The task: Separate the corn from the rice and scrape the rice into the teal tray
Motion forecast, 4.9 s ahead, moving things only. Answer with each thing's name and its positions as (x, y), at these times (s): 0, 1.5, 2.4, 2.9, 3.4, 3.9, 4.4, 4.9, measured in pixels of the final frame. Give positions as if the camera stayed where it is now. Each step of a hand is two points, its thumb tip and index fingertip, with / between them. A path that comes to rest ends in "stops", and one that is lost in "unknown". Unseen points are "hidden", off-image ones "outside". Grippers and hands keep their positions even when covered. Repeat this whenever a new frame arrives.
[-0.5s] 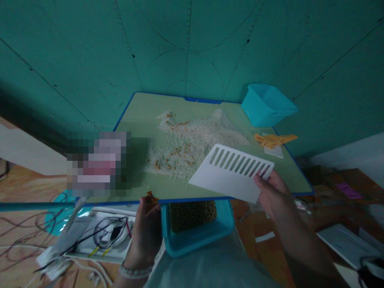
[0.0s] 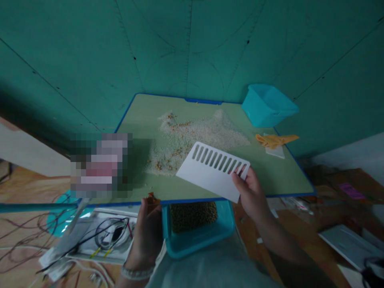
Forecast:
white slotted scraper: (215, 170) (218, 154) (214, 168) (211, 180) (216, 178) (234, 158) (230, 162) (224, 169)
pile of white rice: (200, 136) (193, 134) (200, 139) (200, 139) (200, 139) (194, 142) (198, 140) (198, 140)
right hand: (231, 172)/(231, 170) (234, 154)/(234, 149) (232, 163)/(230, 161) (230, 174)/(229, 172) (233, 172)/(232, 169) (249, 157)/(252, 151) (246, 162)/(247, 156) (241, 167)/(240, 163)

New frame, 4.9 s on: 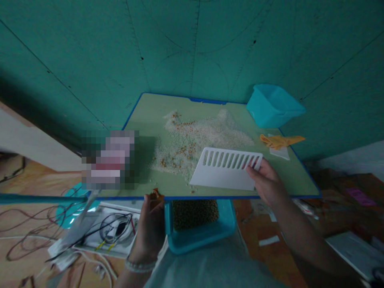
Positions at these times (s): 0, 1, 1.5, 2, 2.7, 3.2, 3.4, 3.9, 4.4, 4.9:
white slotted scraper: (227, 168) (229, 165) (231, 143) (218, 135) (221, 156) (215, 160) (214, 163) (212, 171) stops
teal tray holding kernels: (200, 222) (200, 222) (195, 223) (183, 218) (191, 221) stops
pile of white rice: (203, 138) (203, 138) (195, 137) (184, 142) (194, 136) (201, 133) (202, 138) stops
yellow corn kernels: (182, 153) (182, 153) (182, 153) (183, 153) (181, 165) (183, 178) (186, 184) (188, 192) stops
left hand: (154, 194)/(174, 191) (154, 195)/(174, 192) (150, 195)/(168, 192) (141, 195)/(156, 199) (140, 195)/(166, 190) (143, 195)/(163, 187) (145, 194)/(163, 186) (148, 194)/(156, 199) (147, 193)/(156, 197) (147, 192)/(159, 195)
right hand: (245, 166)/(243, 162) (244, 168)/(247, 164) (245, 146)/(251, 141) (229, 134)/(235, 133) (237, 154)/(240, 150) (232, 159)/(233, 155) (231, 161)/(232, 157) (230, 167)/(230, 165) (230, 170)/(229, 167) (230, 170)/(229, 168)

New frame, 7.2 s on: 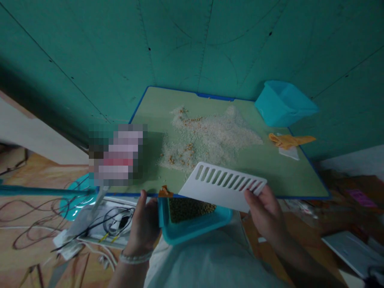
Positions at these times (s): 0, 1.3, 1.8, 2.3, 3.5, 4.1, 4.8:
white slotted scraper: (224, 186) (243, 158) (236, 165) (232, 170) (225, 182) (225, 180) (243, 165)
right hand: (244, 190)/(242, 182) (258, 161)/(263, 155) (253, 166)/(254, 160) (252, 171)/(250, 168) (247, 183)/(243, 181) (245, 189)/(247, 178) (259, 172)/(262, 171)

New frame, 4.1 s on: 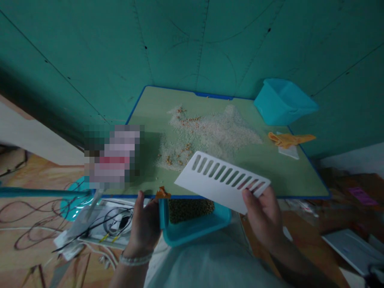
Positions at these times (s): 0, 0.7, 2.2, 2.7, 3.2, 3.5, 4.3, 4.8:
white slotted scraper: (223, 181) (241, 165) (230, 154) (219, 131) (200, 137) (200, 145) (199, 154) (199, 163)
pile of white rice: (210, 136) (210, 136) (210, 136) (181, 140) (234, 125) (218, 123) (213, 127) (211, 132)
yellow corn kernels: (179, 154) (179, 154) (179, 154) (182, 154) (183, 160) (184, 167) (184, 178) (186, 187)
left hand: (148, 193)/(169, 184) (147, 194)/(169, 183) (147, 195)/(165, 186) (147, 195)/(162, 192) (147, 196)/(159, 194) (147, 195)/(156, 194) (149, 190)/(159, 194) (147, 194)/(163, 191)
right hand: (243, 190)/(245, 179) (257, 172)/(261, 171) (247, 157)/(250, 152) (232, 133)/(239, 129) (214, 136)/(219, 133) (215, 144)/(220, 141) (215, 152)/(218, 148) (215, 157)/(217, 154)

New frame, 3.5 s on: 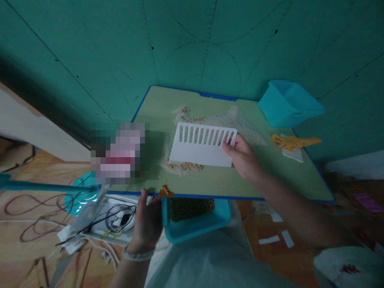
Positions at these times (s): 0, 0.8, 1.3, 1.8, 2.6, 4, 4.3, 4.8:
white slotted scraper: (203, 145) (202, 153) (202, 162) (207, 169) (220, 171) (219, 178) (215, 177) (224, 163)
pile of white rice: (222, 122) (217, 127) (215, 131) (214, 136) stops
yellow corn kernels: (187, 166) (187, 177) (188, 186) (188, 191) (185, 189) hidden (189, 172) (190, 176)
left hand: (149, 193)/(159, 191) (152, 187)/(162, 191) (150, 191)/(165, 188) (151, 189)/(167, 185) (152, 189)/(171, 183) (151, 187)/(167, 196) (152, 188)/(169, 193) (151, 189)/(173, 184)
right hand: (219, 144)/(223, 141) (219, 152)/(221, 148) (218, 157)/(221, 153) (225, 164)/(226, 161) (240, 170)/(239, 167) (240, 178)/(236, 173) (234, 177)/(232, 172) (242, 165)/(243, 158)

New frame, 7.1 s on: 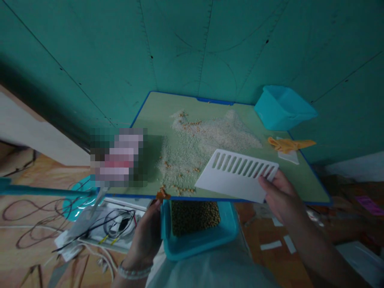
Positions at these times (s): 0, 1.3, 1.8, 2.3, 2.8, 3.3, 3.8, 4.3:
white slotted scraper: (237, 174) (211, 170) (207, 176) (205, 170) (194, 172) (216, 172) (226, 160) (226, 166)
teal tray holding kernels: (199, 226) (190, 225) (190, 225) (186, 224) (179, 223) (186, 222) (193, 223) (194, 224)
pile of white rice: (208, 142) (208, 142) (208, 142) (208, 142) (205, 140) (206, 140) (200, 140) (204, 139)
yellow corn kernels: (185, 181) (180, 190) (178, 197) (189, 125) stops
left hand: (167, 201)/(169, 190) (158, 206)/(155, 209) (156, 203)/(153, 209) (154, 205)/(153, 206) (146, 205)/(146, 205) (153, 203)/(152, 204) (160, 204)/(157, 206) (162, 202)/(160, 203)
right hand: (256, 175)/(253, 168) (229, 169)/(229, 162) (226, 172)/(225, 169) (223, 168)/(223, 163) (211, 167)/(212, 166) (233, 170)/(233, 165) (241, 158)/(244, 153) (244, 166)/(244, 160)

